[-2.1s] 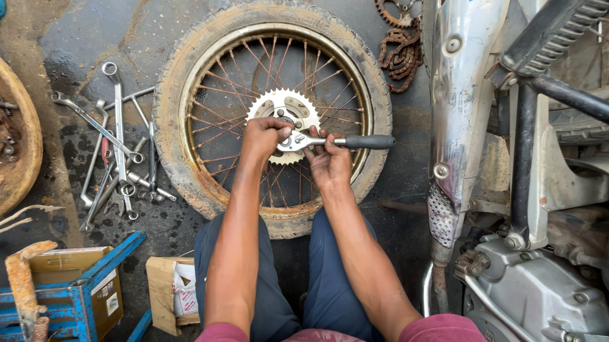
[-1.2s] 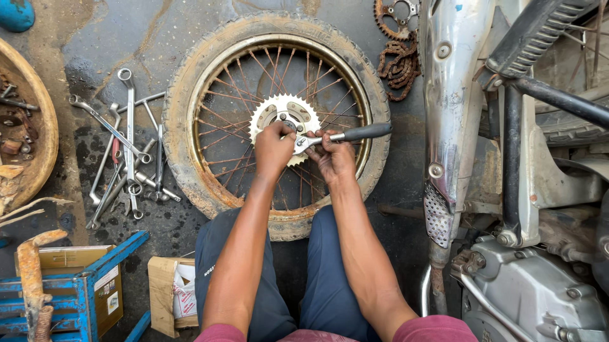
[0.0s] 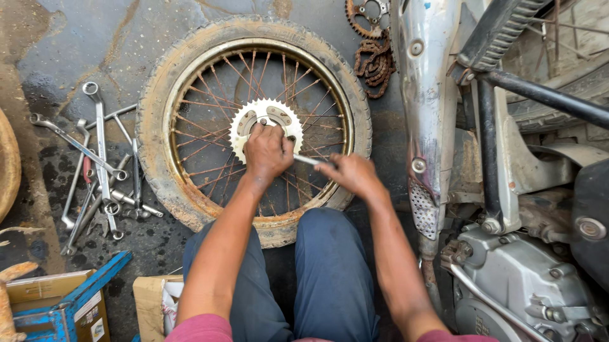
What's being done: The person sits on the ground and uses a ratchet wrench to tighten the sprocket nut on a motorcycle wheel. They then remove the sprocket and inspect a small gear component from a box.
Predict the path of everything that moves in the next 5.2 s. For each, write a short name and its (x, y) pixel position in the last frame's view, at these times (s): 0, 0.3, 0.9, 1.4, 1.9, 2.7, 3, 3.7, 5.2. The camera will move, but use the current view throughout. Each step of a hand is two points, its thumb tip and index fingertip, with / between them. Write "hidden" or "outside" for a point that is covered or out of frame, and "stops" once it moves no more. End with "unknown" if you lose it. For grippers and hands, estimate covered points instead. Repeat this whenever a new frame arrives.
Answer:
ratchet wrench with black grip: (309, 161) (299, 138) (291, 130) (293, 132) (299, 142) (308, 158) (319, 158) (314, 163) (304, 151)
left hand: (282, 138)/(278, 140) (272, 128)/(269, 133) (268, 143)/(270, 132) (273, 148)/(273, 138) (276, 146)/(273, 140) (311, 134)/(297, 139) (308, 137)/(294, 149) (304, 144)/(288, 155) (208, 209)/(153, 186)
right hand: (315, 170)/(331, 162) (310, 137)/(327, 119) (311, 132)/(336, 114) (313, 135)/(333, 116) (318, 145)/(343, 143) (325, 148)/(340, 151) (314, 109)/(328, 118) (302, 117)/(329, 82) (304, 158)/(323, 144)

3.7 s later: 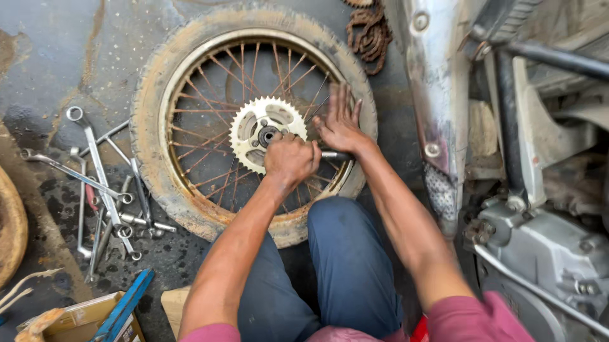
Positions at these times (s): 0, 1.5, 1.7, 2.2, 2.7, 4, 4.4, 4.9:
ratchet wrench with black grip: (325, 155) (310, 146) (329, 133) (120, 85) (98, 90) stops
shiny sprocket with hub carrier: (268, 135) (268, 135) (268, 135) (268, 135) (268, 135) (275, 143) (324, 107) (330, 149)
left hand: (319, 145)/(303, 157) (230, 222)/(170, 207) (227, 215)/(171, 205) (210, 216)/(156, 201) (207, 218)/(152, 203) (217, 214)/(160, 202) stops
right hand: (311, 115)/(334, 72) (319, 155)/(335, 137) (317, 138)/(325, 134) (103, 107)/(97, 93) (218, 131)/(215, 88) (293, 104)/(290, 126) (323, 86)/(318, 111) (272, 103)/(285, 134)

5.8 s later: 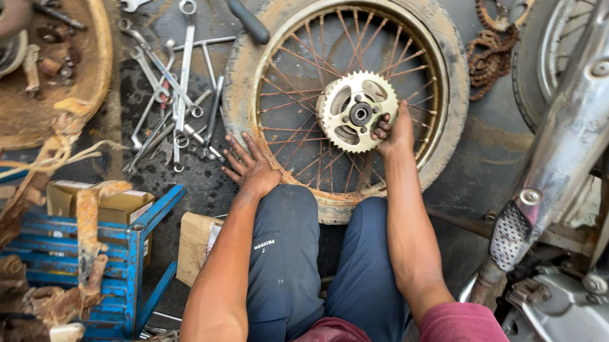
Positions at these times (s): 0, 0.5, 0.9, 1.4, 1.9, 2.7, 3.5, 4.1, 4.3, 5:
small red-handled screwdriver: hidden hidden hidden hidden (250, 206) (250, 206) (250, 206) (250, 206) (250, 206) (244, 243)
short steel open-end spanner: (149, 74) (149, 74) (149, 74) (149, 74) (143, 60) (208, 174) outside outside outside outside
left hand: (283, 170)/(240, 134) (285, 169)/(240, 134) (282, 165)/(235, 131) (257, 161)/(240, 133) (136, 60)/(112, 49) (187, 162)/(189, 168) outside outside (194, 329)/outside outside
right hand: (407, 99)/(391, 118) (395, 108)/(382, 118) (247, 131)/(259, 98) (198, 131)/(244, 84) (197, 126)/(240, 80) (207, 136)/(243, 82) (215, 152)/(243, 99) (213, 165)/(239, 112) (218, 178)/(231, 128) (231, 277)/(233, 263)

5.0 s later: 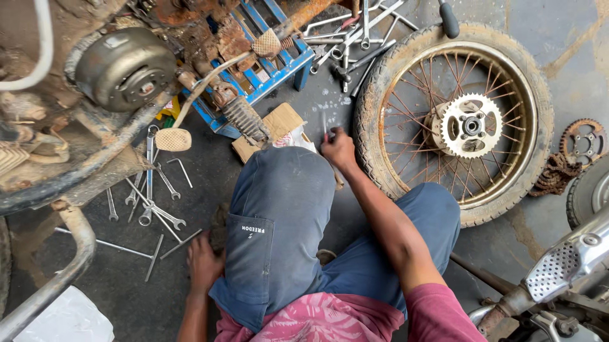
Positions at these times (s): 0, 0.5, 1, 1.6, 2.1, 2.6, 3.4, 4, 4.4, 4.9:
flat cardboard box with white plastic packet: (281, 135) (281, 135) (275, 143) (274, 168) (282, 162) (302, 123) stops
small red-handled screwdriver: (327, 135) (330, 30) stops
left hand: (228, 242)/(207, 225) (219, 196)/(214, 200) (253, 155)/(231, 129) (245, 173)/(228, 155) (244, 197)/(233, 185) (243, 202)/(236, 194) (251, 119)/(256, 109) (300, 60)/(292, 60) (304, 66)/(302, 61) (323, 48)/(323, 49)
right hand: (325, 132)/(332, 125) (319, 113)/(338, 107) (294, 175)/(308, 152) (314, 185)/(332, 178) (324, 175)/(332, 162) (324, 165)/(337, 153) (286, 150)/(298, 133) (297, 127)/(309, 113) (317, 131)/(323, 119) (377, 109)/(409, 92)

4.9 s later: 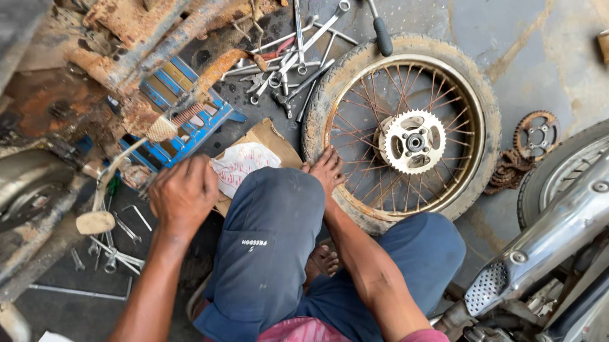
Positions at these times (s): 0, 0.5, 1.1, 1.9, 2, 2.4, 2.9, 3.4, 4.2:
shiny sprocket with hub carrier: (414, 142) (414, 142) (414, 142) (414, 142) (414, 142) (414, 142) (414, 142) (398, 141) (403, 140)
small red-handled screwdriver: (265, 57) (265, 57) (265, 57) (292, 204) (266, 210) (143, 241) (169, 240) hidden hidden
left hand: (204, 163)/(203, 163) (241, 167)/(227, 178) (226, 165)/(218, 168) (283, 211)/(283, 208) (244, 218)/(243, 213) (150, 240)/(146, 247) (217, 235)/(216, 234) (339, 197)/(341, 162) (339, 195)/(342, 162)
right hand: (304, 163)/(334, 142) (318, 130)/(344, 114) (308, 49)/(309, 42) (329, 200)/(334, 197) (325, 204)/(330, 191) (327, 204)/(330, 185) (340, 209)/(340, 193) (384, 184)/(396, 153) (371, 156)/(382, 130)

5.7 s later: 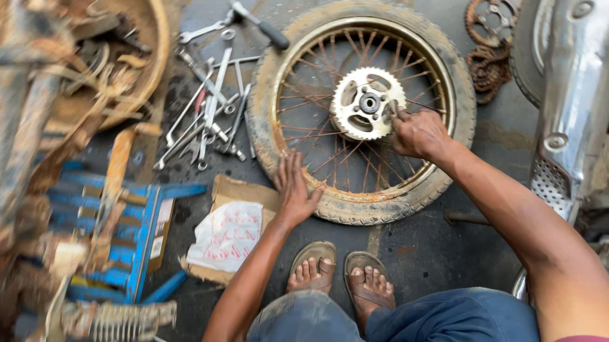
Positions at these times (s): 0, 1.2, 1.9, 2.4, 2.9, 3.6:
shiny sprocket with hub carrier: (369, 104) (367, 41) outside stops
left hand: (322, 185)/(294, 150) (310, 77)/(285, 31) outside unknown
right hand: (401, 127)/(402, 125) (377, 66)/(377, 21) outside outside unknown

